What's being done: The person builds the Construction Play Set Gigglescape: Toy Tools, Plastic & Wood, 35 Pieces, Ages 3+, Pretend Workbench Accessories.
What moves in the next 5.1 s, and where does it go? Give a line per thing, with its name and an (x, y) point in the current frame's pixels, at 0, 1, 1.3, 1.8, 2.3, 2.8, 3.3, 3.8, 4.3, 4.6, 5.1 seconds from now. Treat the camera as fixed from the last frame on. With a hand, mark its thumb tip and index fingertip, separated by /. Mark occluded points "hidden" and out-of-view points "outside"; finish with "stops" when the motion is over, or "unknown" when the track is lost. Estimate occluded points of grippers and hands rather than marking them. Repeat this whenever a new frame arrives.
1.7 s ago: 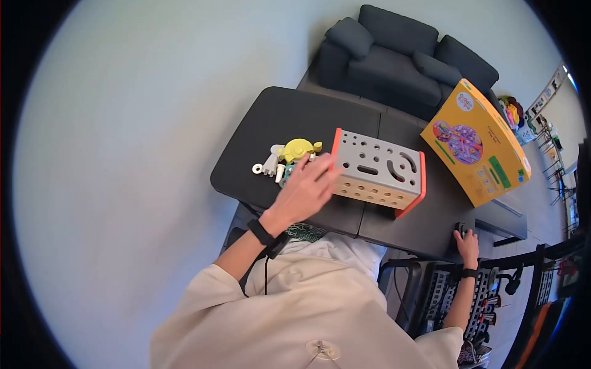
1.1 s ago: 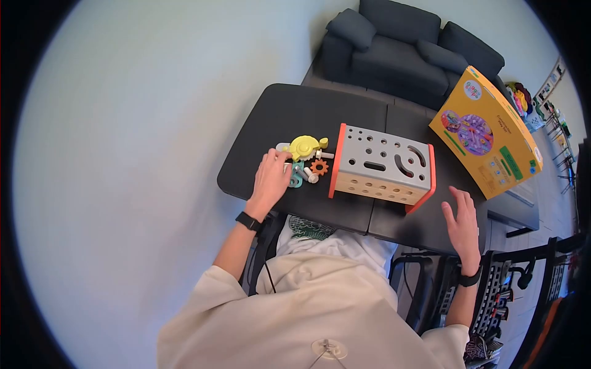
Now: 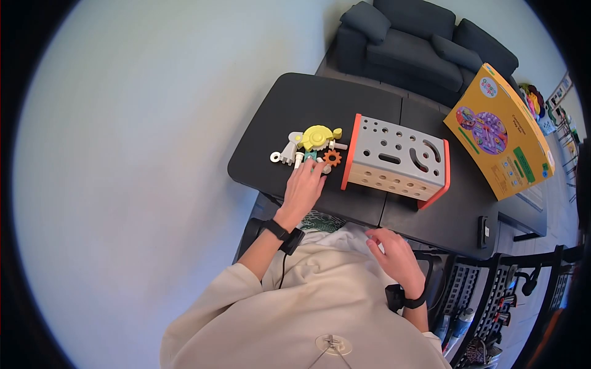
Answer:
white toy bolt: (326, 170) (354, 213) (363, 217) (367, 214) (359, 220) (358, 219) (365, 212) (327, 153) (346, 132) (353, 135) (360, 132)
white toy nut: (275, 157) (275, 157) (275, 157) (292, 175) (317, 190) (343, 206) (369, 221) (374, 203) (388, 187) (398, 188) (394, 210)
left hand: (323, 176)/(323, 163) (331, 198)/(336, 187) (276, 159)/(271, 148) (298, 179)/(293, 167) (357, 226)/(363, 209) (359, 226)/(362, 207) (361, 210)/(369, 208) (322, 151)/(329, 147) (344, 132)/(343, 126) (349, 130)/(345, 123) (359, 131)/(360, 121)
right hand: (370, 240)/(370, 233) (355, 224)/(358, 212) (363, 226)/(365, 216) (370, 221)/(370, 211) (364, 226)/(360, 218) (364, 226)/(362, 218) (363, 222)/(367, 210) (376, 208)/(391, 175) (393, 192)/(394, 162) (402, 194)/(402, 167) (396, 209)/(391, 204)

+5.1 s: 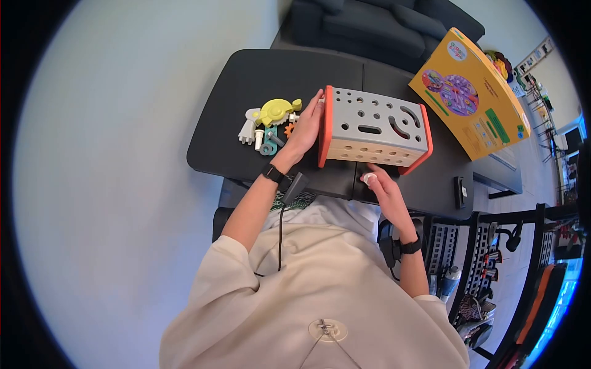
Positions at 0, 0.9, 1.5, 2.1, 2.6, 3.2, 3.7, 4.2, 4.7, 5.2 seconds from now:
white toy bolt: (322, 101) hidden hidden (333, 123) (333, 124) (325, 124) (322, 134) stops
white toy nut: (368, 178) (368, 155) (365, 147) (360, 134) (348, 127) hidden hidden hidden hidden hidden
left hand: (321, 99)/(321, 89) (319, 105)/(331, 110) (325, 106)/(336, 117) (328, 118)/(327, 113) (324, 116)/(328, 117) (320, 121)/(323, 119) (316, 127)/(319, 126) (315, 133)/(315, 140) (313, 129)/(314, 144) (316, 131)/(314, 138)
right hand: (369, 177)/(363, 172) (370, 152)/(360, 151) (364, 147)/(364, 146) (361, 135)/(360, 129) (354, 130)/(349, 123) (344, 128)/(340, 119) (339, 138)/(336, 130) stops

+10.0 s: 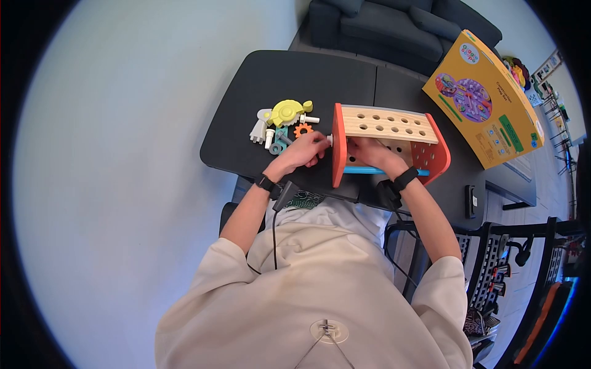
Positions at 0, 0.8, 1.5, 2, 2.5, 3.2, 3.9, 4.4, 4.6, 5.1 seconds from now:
wooden toy workbench with red ends: (390, 142) (390, 142) (390, 142) (390, 142) (390, 142) (390, 129) (385, 130) stops
white toy bolt: (330, 140) (331, 140) (331, 140) (332, 140) (331, 140) (333, 102) stops
gray toy bolt: (285, 139) (285, 139) (285, 139) (285, 139) (285, 139) hidden hidden (292, 140) (296, 132) (354, 171)
left hand: (328, 137)/(327, 146) (327, 135)/(327, 145) (330, 131)/(327, 145) (330, 134)/(330, 141) (323, 134)/(324, 131) (343, 149)/(340, 108) (300, 141)/(305, 125) (284, 138)/(288, 127) (290, 136)/(290, 126) (348, 177)/(347, 180)
right hand: (344, 144)/(342, 135) (343, 145)/(341, 136) (343, 144)/(341, 135) (343, 145)/(341, 135) (403, 163)/(397, 155) (444, 148)/(436, 134) (421, 171)/(426, 159) (422, 179)/(422, 179) (413, 182)/(413, 180) (354, 195)/(357, 179)

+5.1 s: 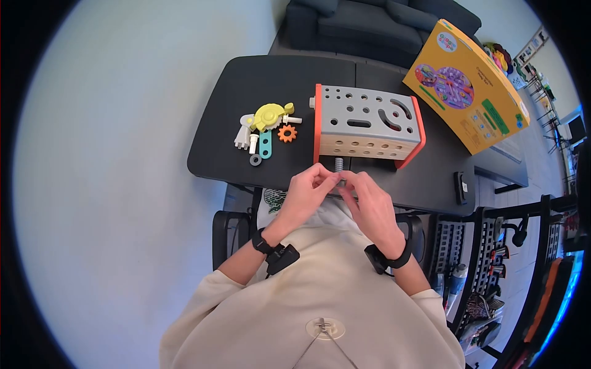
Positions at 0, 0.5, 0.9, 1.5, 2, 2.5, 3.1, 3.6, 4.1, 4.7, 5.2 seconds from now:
wooden toy workbench with red ends: (367, 125) (367, 125) (367, 125) (367, 125) (367, 125) (367, 125) (362, 108) (364, 111) (366, 110) (369, 120) (374, 126)
white toy bolt: (312, 102) (312, 102) (312, 102) (312, 102) (312, 102) (312, 102) (344, 63) (354, 54) (358, 52) (360, 54) (364, 63)
gray toy bolt: (339, 168) (377, 166) (386, 156) (386, 148) (385, 147) (385, 148) (406, 134) (400, 124) (393, 123) (386, 135) (382, 139)
gray toy nut: (256, 160) (256, 160) (256, 160) (257, 160) (257, 161) (279, 157) (347, 147) (394, 96) (392, 90) (348, 136) hidden
left hand: (333, 174)/(333, 177) (341, 173)/(342, 169) (254, 166)/(246, 154) (261, 164)/(251, 153) (263, 159)/(254, 153) (307, 141)/(314, 142) (344, 151)/(340, 133) (397, 104)/(389, 81) (393, 98)/(385, 77) (349, 143)/(345, 128) (347, 140)/(350, 133)
right hand: (341, 191)/(342, 175) (375, 179)/(377, 165) (389, 164)/(390, 150) (393, 150)/(402, 122) (389, 150)/(400, 119) (388, 151)/(398, 121) (408, 136)/(408, 113) (405, 125)/(406, 115) (384, 136)/(405, 116) (389, 141)/(399, 128) (386, 149)/(393, 144)

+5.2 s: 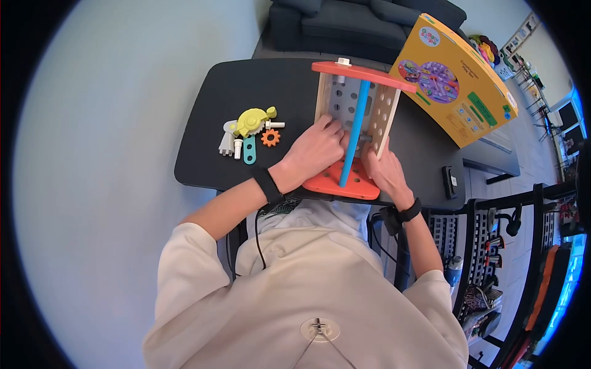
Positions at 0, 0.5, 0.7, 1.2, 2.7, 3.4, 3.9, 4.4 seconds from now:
wooden toy workbench with red ends: (356, 125) (351, 130) (351, 130) (349, 132) (350, 132) (348, 131) stops
gray toy bolt: (366, 138) (363, 143) (364, 145) (362, 146) (364, 146) (382, 148) (380, 148) (377, 147)
left hand: (330, 141)/(332, 134) (346, 149)/(346, 139) (358, 151)/(355, 137) (352, 150)/(347, 141) (357, 153)/(358, 139) (356, 147)/(361, 135) stops
right hand: (370, 148)/(377, 142) (367, 152)/(374, 143) (366, 153)/(373, 144) (366, 155)/(373, 146) (362, 159)/(380, 138) (364, 161)/(385, 138) (383, 151)/(379, 139) (383, 146)/(375, 146)

